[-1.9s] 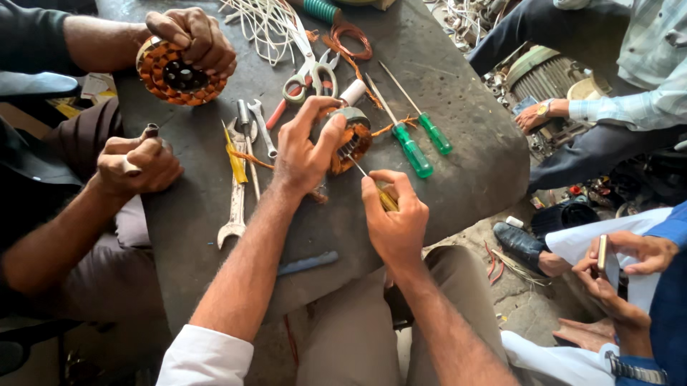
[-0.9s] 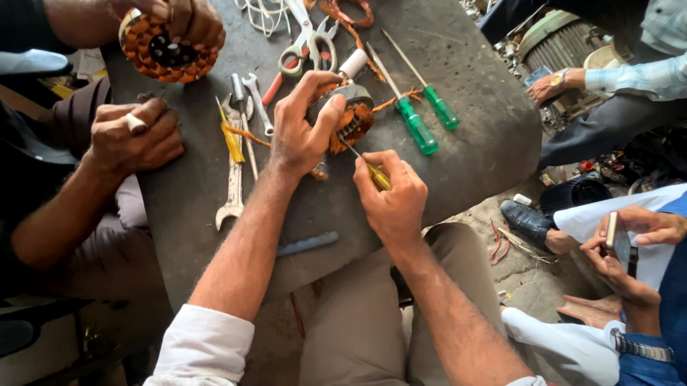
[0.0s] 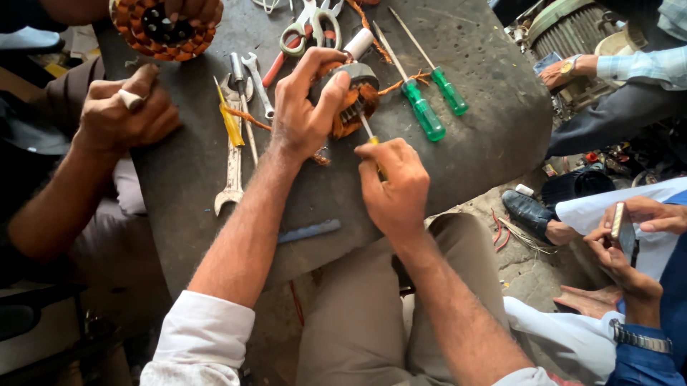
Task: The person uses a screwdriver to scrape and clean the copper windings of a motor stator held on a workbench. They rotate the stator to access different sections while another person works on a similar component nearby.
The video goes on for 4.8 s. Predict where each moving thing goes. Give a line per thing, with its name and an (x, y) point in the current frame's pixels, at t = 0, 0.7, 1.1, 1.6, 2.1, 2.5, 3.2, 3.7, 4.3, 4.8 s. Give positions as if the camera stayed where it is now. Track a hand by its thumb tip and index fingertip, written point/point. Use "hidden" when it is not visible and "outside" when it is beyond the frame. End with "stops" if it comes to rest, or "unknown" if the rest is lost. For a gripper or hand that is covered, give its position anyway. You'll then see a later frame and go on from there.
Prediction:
yellow-handled screwdriver: (375, 143) (372, 159) (373, 159) (373, 163) (375, 161) (376, 153) (375, 155) (376, 150) (375, 153) (404, 143)
left hand: (340, 76)/(340, 59) (337, 77)/(339, 61) (322, 82)/(325, 71) (331, 84)/(333, 73) (329, 76)/(330, 72) (328, 70)/(324, 68) (324, 73)/(322, 68) (327, 72)/(324, 67) (328, 71)/(328, 67) (340, 85)/(335, 57)
right hand: (366, 156)/(363, 147) (360, 150)/(366, 144) (360, 150)/(364, 148) (363, 149)/(366, 147) (364, 143)/(368, 142) (365, 142)/(365, 137) (357, 143)/(360, 132) (361, 139)/(363, 129) (357, 145)/(363, 130) (395, 141)/(400, 130)

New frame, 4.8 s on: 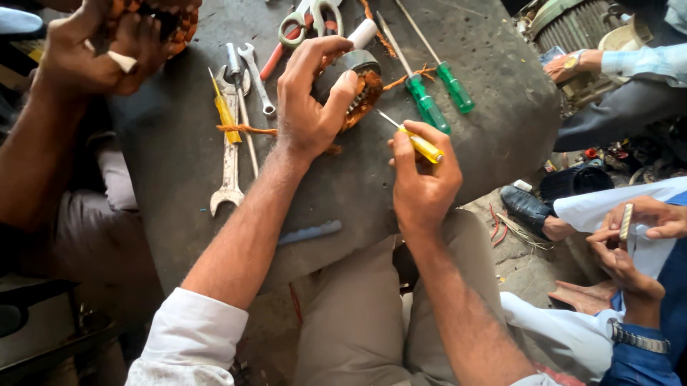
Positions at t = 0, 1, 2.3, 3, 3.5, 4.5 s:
yellow-handled screwdriver: (411, 137) (389, 133) (393, 138) (396, 139) (383, 143) (387, 144)
left hand: (348, 74)/(344, 44) (345, 63)/(341, 43) (343, 64)/(340, 49) (346, 64)/(342, 47) (343, 61)/(339, 45) (346, 66)/(342, 49)
right hand: (403, 135)/(408, 124) (383, 132)/(391, 119) (382, 127)/(386, 120) (382, 129)/(386, 125) (374, 133)/(383, 127) (376, 131)/(379, 128)

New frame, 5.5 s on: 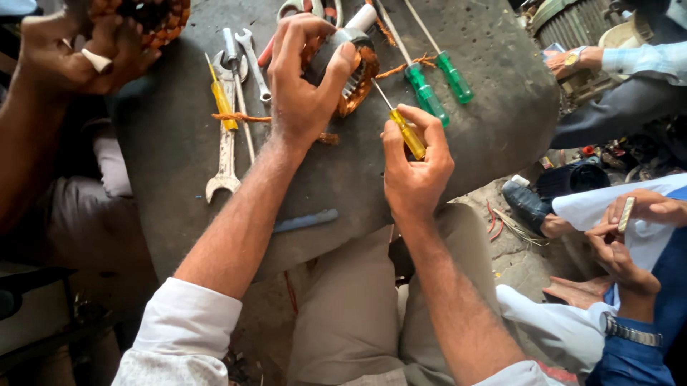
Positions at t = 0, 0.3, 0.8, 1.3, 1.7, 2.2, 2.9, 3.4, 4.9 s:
small motor stator with copper windings: (347, 69) (357, 68) (333, 90) (344, 94) (352, 87) (355, 91) (351, 92) (347, 93) (349, 87)
yellow-handled screwdriver: (399, 121) (398, 121) (388, 142) (393, 145) (390, 140) stops
left hand: (344, 51)/(328, 32) (367, 81)/(361, 41) (343, 73)/(325, 48) (329, 48)/(323, 33) (351, 65)/(343, 34) (350, 62)/(344, 31) (346, 67)/(342, 37) (346, 66)/(340, 39) (345, 59)/(339, 33)
right hand: (392, 124)/(401, 110) (388, 121)/(396, 108) (378, 141)/(390, 128) (383, 139)/(395, 127) (385, 132)/(391, 126) (382, 134)/(390, 128) (377, 140)/(385, 133) (376, 142)/(393, 128) (377, 139)/(389, 127)

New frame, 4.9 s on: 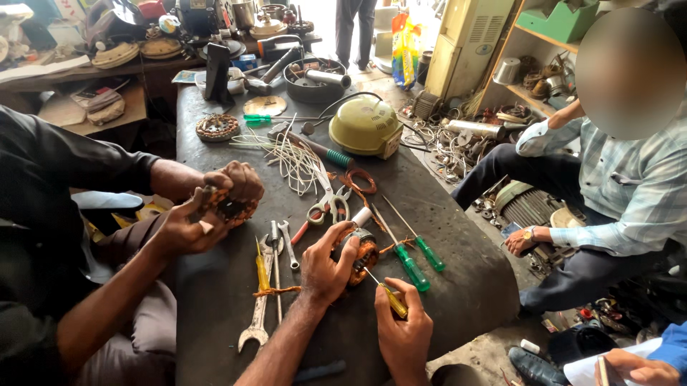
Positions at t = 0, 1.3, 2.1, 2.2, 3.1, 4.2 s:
yellow-handled screwdriver: (388, 293) (394, 289) (395, 284) (394, 284) (398, 282) (391, 284)
right hand: (380, 291)/(389, 281) (386, 286)/(393, 280) (389, 280)/(392, 275) (389, 279)/(393, 273) (390, 274)/(391, 275) (384, 279)/(390, 277)

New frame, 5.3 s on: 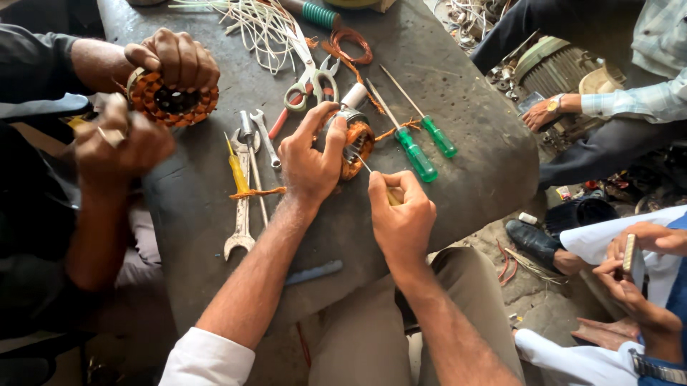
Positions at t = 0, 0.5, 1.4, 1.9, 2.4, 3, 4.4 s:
left hand: (340, 121)/(333, 105) (337, 117)/(331, 102) (335, 123)/(320, 110) (353, 134)/(331, 110) (346, 131)/(328, 108) (343, 130)/(330, 109) (339, 123)/(326, 105)

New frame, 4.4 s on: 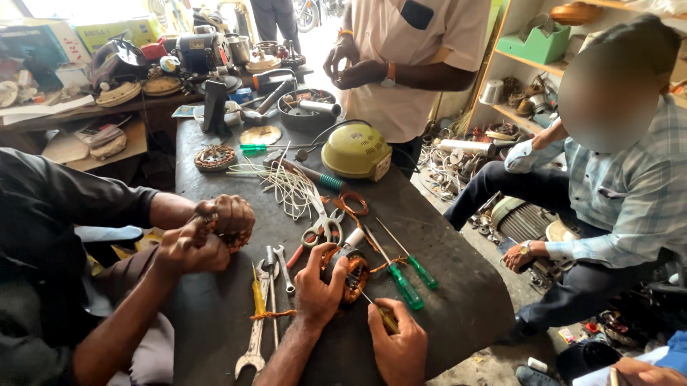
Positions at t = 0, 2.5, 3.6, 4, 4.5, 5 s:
yellow-handled screwdriver: (380, 312) (566, 312) (402, 288) (399, 287) (392, 288) (391, 291)
right hand: (372, 307)/(379, 302) (582, 306)/(590, 271) (390, 287)/(389, 274) (398, 285)/(395, 277) (391, 288)/(389, 280) (387, 290)/(387, 281)

